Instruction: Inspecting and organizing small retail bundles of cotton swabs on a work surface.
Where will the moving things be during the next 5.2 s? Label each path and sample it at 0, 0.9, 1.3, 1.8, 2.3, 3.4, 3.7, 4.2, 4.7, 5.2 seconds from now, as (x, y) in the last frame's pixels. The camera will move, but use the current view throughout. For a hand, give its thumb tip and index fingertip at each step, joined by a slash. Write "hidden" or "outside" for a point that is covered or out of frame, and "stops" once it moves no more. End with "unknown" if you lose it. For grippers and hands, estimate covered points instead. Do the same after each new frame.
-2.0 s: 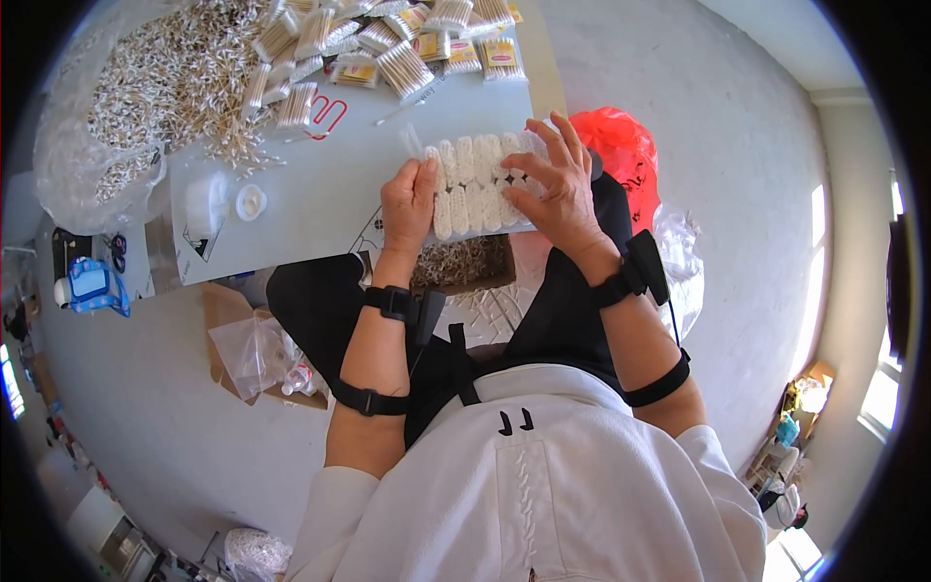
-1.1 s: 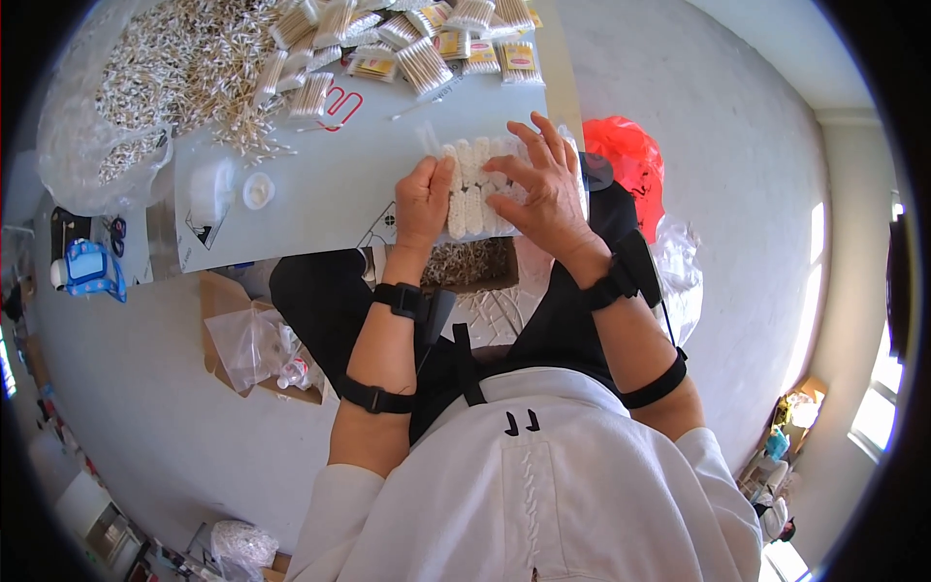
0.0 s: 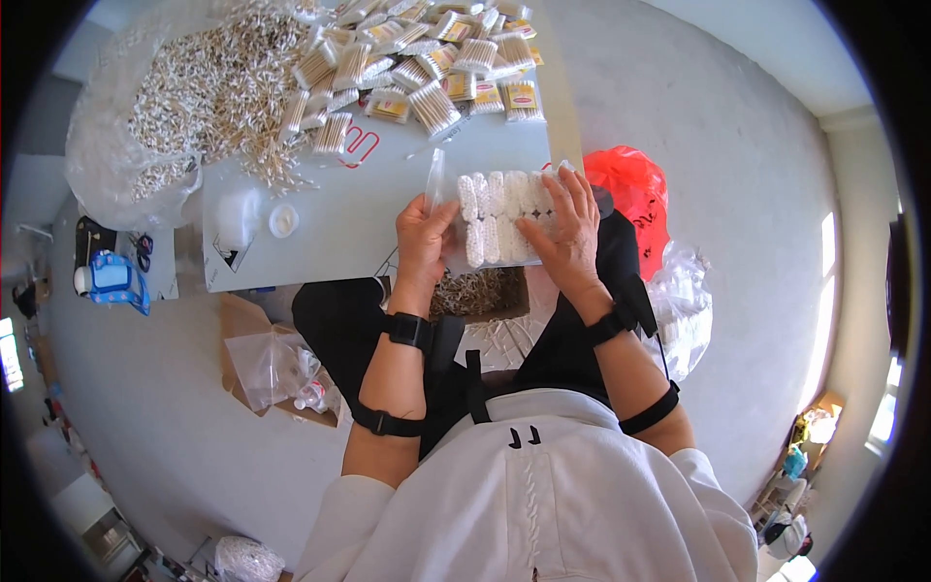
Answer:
clear zip bag of swab packs: (506, 218) (549, 214) (556, 210) (561, 188) (555, 189) (559, 189) (550, 191) (537, 195) (537, 207) (542, 218)
small yellow-label cotton swab pack: (433, 108) (433, 108) (433, 108) (433, 108) (433, 108) (433, 108) (433, 108) (433, 108) (429, 110) (453, 168)
left hand: (451, 200)/(445, 211) (558, 209)/(551, 196) (545, 198)/(532, 187) (559, 202)/(542, 195) (554, 210)/(533, 202) (562, 180)/(551, 188) (529, 151)/(523, 154) (448, 96)/(444, 105) (430, 119)/(414, 130) (442, 185)/(432, 183)
right hand: (518, 224)/(539, 181) (579, 216)/(585, 159) (598, 191)/(602, 167) (561, 172)/(559, 196) (574, 175)/(564, 190) (559, 190)/(544, 198) (563, 196)/(556, 209) (585, 223)/(583, 237) (595, 173)/(603, 154) (625, 183)/(641, 192)

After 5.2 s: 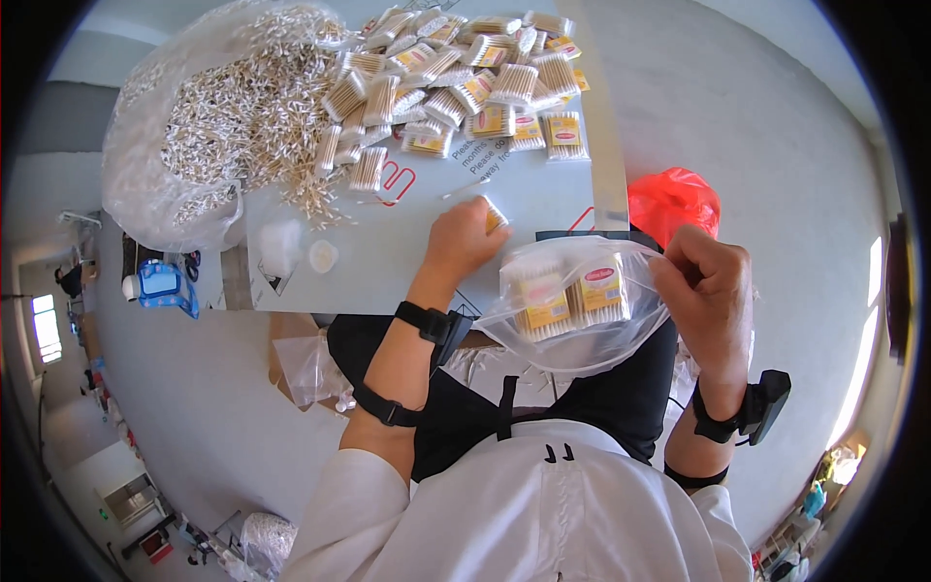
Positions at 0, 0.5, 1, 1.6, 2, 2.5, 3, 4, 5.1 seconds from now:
clear zip bag of swab packs: (570, 298) (566, 305) (573, 306) (577, 302) (581, 301) (576, 312) (578, 310) (618, 310) (584, 305)
small yellow-label cotton swab pack: (492, 215) (479, 227) (479, 227) (479, 227) (495, 243) (446, 251) (454, 231) (585, 312) (546, 303)
small yellow-label cotton swab pack: (368, 169) (367, 162) (448, 204) (491, 198) (502, 233) (450, 228) (407, 226) (631, 376) (629, 319)
left hand: (484, 222)/(474, 218) (377, 172)/(361, 167) (444, 198)/(445, 194) (485, 192)/(483, 202) (489, 223)/(479, 223) (442, 228)/(451, 225) (412, 218)/(390, 228) (602, 346)/(584, 324) (548, 291)/(519, 294)
right hand: (663, 267)/(678, 279) (663, 276)/(680, 287) (662, 264)/(679, 281) (661, 259)/(677, 278) (664, 257)/(681, 277) (658, 272)/(671, 288) (620, 261)/(634, 250) (659, 273)/(672, 281) (612, 363)/(652, 262)

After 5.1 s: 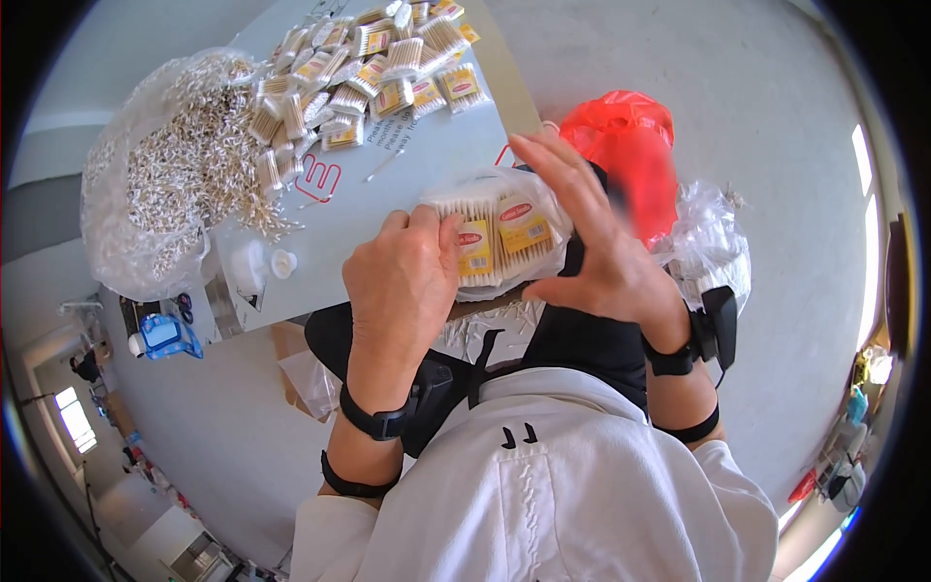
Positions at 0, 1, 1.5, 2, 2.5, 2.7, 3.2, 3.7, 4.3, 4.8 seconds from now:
clear zip bag of swab packs: (498, 233) (489, 218) (486, 212) (470, 227) (468, 230) (474, 225) (469, 228) (474, 231) (480, 230) (506, 225)
small yellow-label cotton swab pack: (403, 58) (403, 58) (403, 58) (403, 58) (400, 48) (413, 128) (422, 182) stops
small yellow-label cotton swab pack: (390, 99) (390, 99) (390, 99) (390, 99) (390, 99) (390, 99) (402, 106) (383, 125) (383, 187) (409, 189)
left hand: (453, 228)/(428, 239) (407, 234)/(414, 213) (420, 249)/(413, 234) (374, 166)/(366, 172) (421, 62)/(402, 60) (399, 130)/(397, 130) (393, 116)/(397, 100) (388, 129)/(378, 125) (391, 188)/(387, 182) (415, 188)/(416, 181)
right hand: (535, 281)/(520, 159) (493, 268)/(464, 218) (483, 250)/(459, 206) (492, 259)/(463, 219) (504, 282)/(482, 231) (502, 280)/(483, 229) (510, 283)/(494, 239) (518, 279)/(503, 238) (588, 231)/(581, 212) (619, 209)/(609, 189)

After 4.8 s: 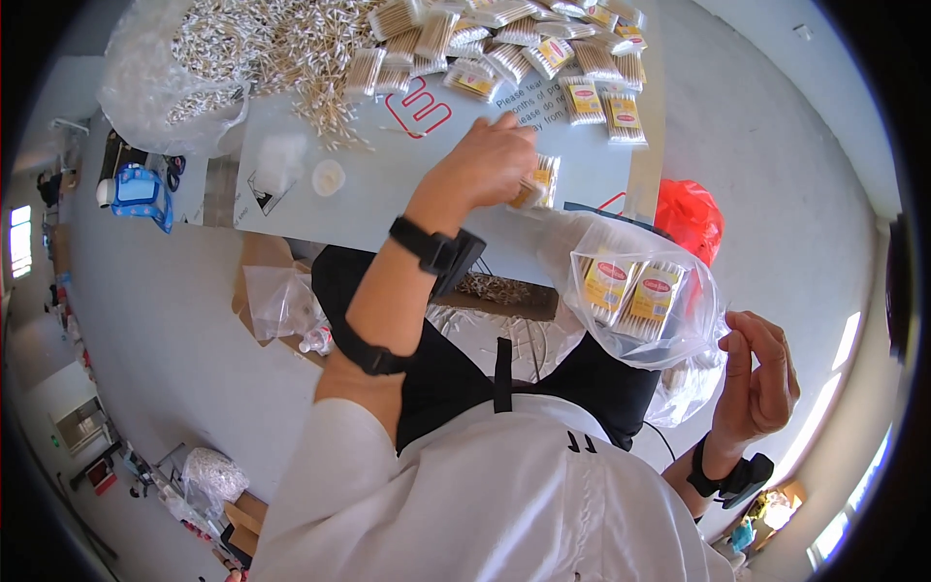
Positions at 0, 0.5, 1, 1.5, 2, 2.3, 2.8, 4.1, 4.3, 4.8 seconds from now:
clear zip bag of swab packs: (636, 288) (629, 291) (642, 270) (659, 303) (647, 297) (634, 293) (629, 297) (614, 302) (631, 295) (625, 275)
small yellow-label cotton swab pack: (540, 182) (498, 198) (688, 428) (671, 340) hidden hidden hidden hidden hidden hidden
small yellow-label cotton swab pack: (521, 180) (497, 195) (769, 465) (732, 368) (725, 349) (689, 330) (682, 331) hidden hidden hidden
left hand: (514, 178)/(518, 171) (472, 203)/(473, 199) (648, 377)/(660, 332) (647, 302)/(618, 292) (587, 263)/(564, 266) (560, 251)/(569, 247) (572, 238)/(597, 200) (621, 301)/(617, 273) (620, 301)/(616, 270) (558, 283)/(581, 260)
right hand: (732, 332)/(740, 318) (718, 323)/(744, 309) (700, 315)/(709, 313) (704, 313)/(704, 304) (639, 340)/(663, 310) (598, 335)/(624, 284) (595, 336)/(623, 282) (680, 311)/(689, 314) (693, 309)/(696, 305) (660, 311)/(675, 305)

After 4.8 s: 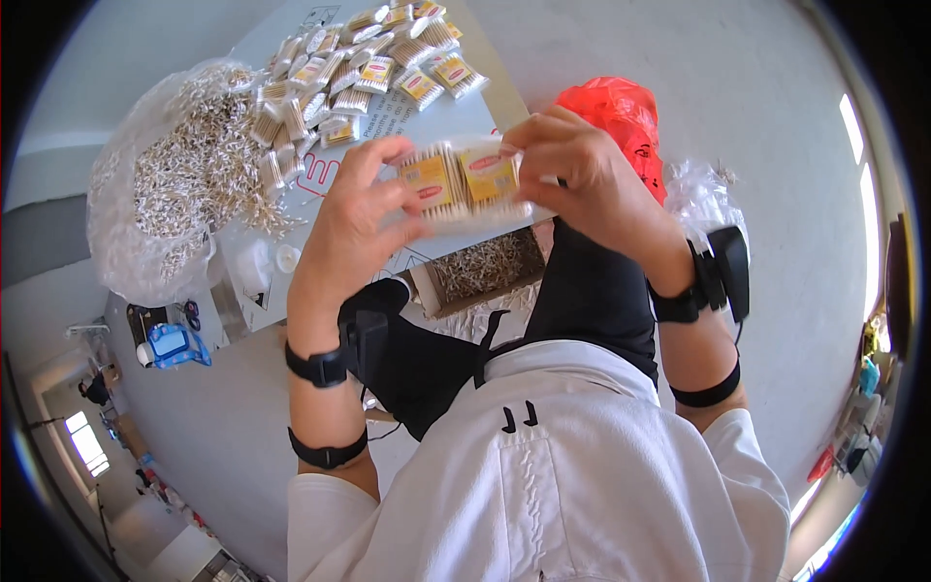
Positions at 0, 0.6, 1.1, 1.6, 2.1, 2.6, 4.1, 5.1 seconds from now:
clear zip bag of swab packs: (463, 186) (484, 184) (464, 184) (482, 184) (484, 192) (465, 198) (475, 192) (475, 188)
left hand: (422, 227)/(414, 200) (437, 204)/(422, 173) (419, 189)/(396, 181) (460, 161)/(449, 158) (424, 147)/(410, 164) (405, 207)/(405, 225) (404, 197)/(403, 215) (404, 192)/(404, 210)
right hand: (527, 193)/(530, 177) (523, 153)/(518, 145) (498, 137)/(505, 136) (487, 140)/(492, 139) (448, 104)/(444, 99) (490, 196)/(489, 163) (467, 224)/(470, 154) (554, 178)/(538, 152)

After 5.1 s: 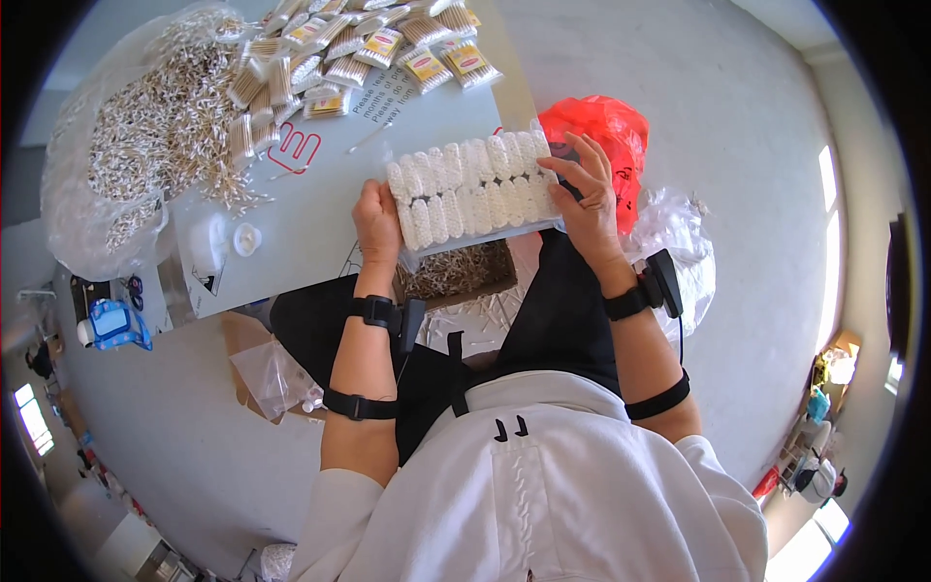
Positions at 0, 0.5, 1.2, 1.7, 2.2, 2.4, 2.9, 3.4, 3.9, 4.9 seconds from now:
right hand: (557, 188)/(547, 159) (547, 193)/(539, 167) (542, 191)/(534, 164) (528, 193)/(523, 165) (528, 193)/(522, 164) (528, 193)/(521, 165) (518, 194)/(509, 163) (507, 193)/(497, 169) (492, 199)/(480, 174) unknown

